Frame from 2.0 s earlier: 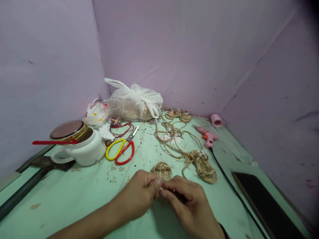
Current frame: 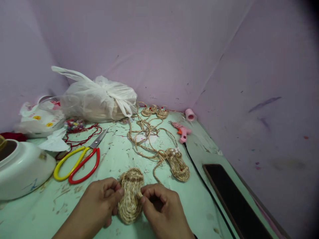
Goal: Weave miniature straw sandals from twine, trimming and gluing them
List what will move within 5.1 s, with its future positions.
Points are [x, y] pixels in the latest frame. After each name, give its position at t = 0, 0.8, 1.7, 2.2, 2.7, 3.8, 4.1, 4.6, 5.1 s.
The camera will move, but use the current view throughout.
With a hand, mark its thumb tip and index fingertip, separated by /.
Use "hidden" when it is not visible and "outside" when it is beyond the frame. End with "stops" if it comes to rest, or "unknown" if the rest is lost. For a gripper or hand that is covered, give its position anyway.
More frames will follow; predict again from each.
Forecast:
long strand of straw twine: [146, 138] [144, 138] [144, 139] [143, 140] [144, 140] [141, 143] [141, 144] [143, 145] [145, 145]
left hand: [128, 189]/[121, 200] [127, 187]/[121, 198] [124, 189]/[119, 197] [123, 193]/[118, 204] [123, 194]/[117, 206] [137, 210]/[142, 209] [138, 222]/[137, 219] outside outside
right hand: [143, 197]/[141, 205] [144, 200]/[140, 208] [141, 198]/[138, 206] [140, 197]/[137, 202] [140, 191]/[143, 201] [139, 201]/[141, 216] [130, 216]/[137, 231] outside [140, 191]/[140, 195]

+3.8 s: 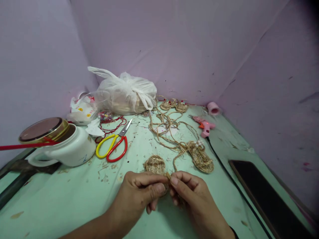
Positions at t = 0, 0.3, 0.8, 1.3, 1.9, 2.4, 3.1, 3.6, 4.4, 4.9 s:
miniature woven straw sandal: [155, 167] [155, 167] [155, 167] [157, 178] [181, 142] [167, 159] [167, 159] [167, 159] [155, 181] [155, 182]
long strand of straw twine: [167, 131] [168, 131] [172, 132] [174, 132] [165, 124] [171, 125] [164, 128] [163, 129] [162, 130] [162, 131]
left hand: [168, 185]/[170, 186] [170, 193]/[168, 192] [172, 231]/outside outside [156, 208]/[153, 210] [175, 223]/[160, 228] [161, 180]/[161, 186] [164, 163]/[161, 168] [146, 177]/[146, 182] [146, 181]/[144, 181]
right hand: [169, 179]/[170, 191] [164, 188]/[167, 201] outside/[171, 233] [166, 174]/[165, 177] [185, 146]/[190, 149] [175, 158]/[177, 153] [167, 182]/[170, 185] unknown

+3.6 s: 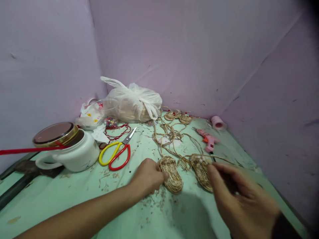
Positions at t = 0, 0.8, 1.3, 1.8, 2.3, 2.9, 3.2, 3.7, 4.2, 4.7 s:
scissors with red and yellow handles: [120, 148] [120, 148] [120, 148] [120, 148] [120, 148] [123, 144] [124, 144] [131, 173] [134, 164] [144, 182]
miniature woven straw sandal: [171, 175] [158, 196] [158, 197] [158, 198] [157, 199] [169, 178] [171, 181] [179, 178] [151, 176] [152, 206]
left hand: [167, 176]/[163, 182] [148, 191]/[148, 196] [148, 195]/[146, 195] [150, 197]/[149, 197] [150, 199]/[150, 197] [115, 154]/[118, 151] [118, 155]/[121, 148] [149, 169]/[140, 172] [147, 183]/[144, 166] [142, 202]/[155, 185]

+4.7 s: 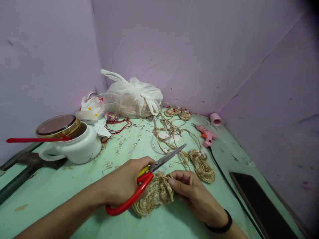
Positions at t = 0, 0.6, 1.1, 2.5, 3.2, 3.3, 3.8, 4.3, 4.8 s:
scissors with red and yellow handles: [147, 173] [142, 162] [149, 169] [153, 182] [152, 182] [152, 182] [153, 187] [159, 193] [152, 184]
miniature woven straw sandal: [155, 194] [157, 181] [162, 190] [177, 159] [176, 160] [177, 161] [191, 163] [189, 161] [173, 166]
left hand: [146, 190]/[157, 175] [148, 179]/[151, 160] [151, 189]/[157, 169] [148, 199]/[156, 178] [149, 194]/[155, 187] [150, 195]/[156, 189] [143, 201]/[168, 203] [157, 216]/[168, 204] [135, 196]/[146, 186]
right hand: [166, 180]/[167, 187] [171, 175]/[177, 188] [171, 170]/[179, 189] [185, 159]/[188, 169] [183, 162]/[183, 169] [183, 163]/[182, 169] [195, 172]/[190, 161] [194, 170]/[189, 162] [186, 169]/[186, 178]

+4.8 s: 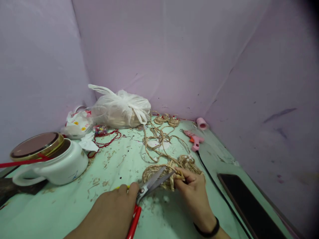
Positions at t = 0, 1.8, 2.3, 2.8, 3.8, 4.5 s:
scissors with red and yellow handles: [139, 198] hidden [145, 204] [118, 161] [112, 162] [112, 162]
miniature woven straw sandal: [161, 176] [161, 175] [164, 170] [160, 172] [147, 197] [155, 191]
right hand: [173, 177]/[173, 186] [165, 181]/[162, 177] [171, 175]/[167, 169] [167, 171]/[165, 168] [160, 179]/[158, 173] [165, 175]/[171, 160]

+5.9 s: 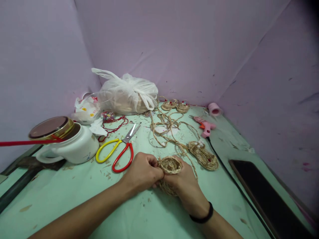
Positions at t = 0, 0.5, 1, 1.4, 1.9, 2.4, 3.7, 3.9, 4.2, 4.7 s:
miniature woven straw sandal: [169, 174] [172, 174] [162, 168] [162, 170] [160, 173] [161, 172] [162, 175] [164, 179] [162, 184] [162, 185]
left hand: [157, 175]/[159, 174] [160, 171]/[160, 170] [155, 164]/[154, 160] [157, 164]/[155, 161] [157, 166]/[156, 162] [159, 166]/[158, 162] [156, 166]/[155, 166] [158, 170]/[158, 169] [157, 172]/[159, 171] [160, 169]/[160, 170]
right hand: [160, 173]/[166, 166] [163, 171]/[168, 164] [192, 148]/[182, 148] [167, 164]/[166, 163] [162, 163]/[156, 164] [164, 162]/[158, 162] [173, 156]/[173, 146] [164, 164]/[163, 153] [166, 167]/[160, 160] [162, 169]/[162, 164]

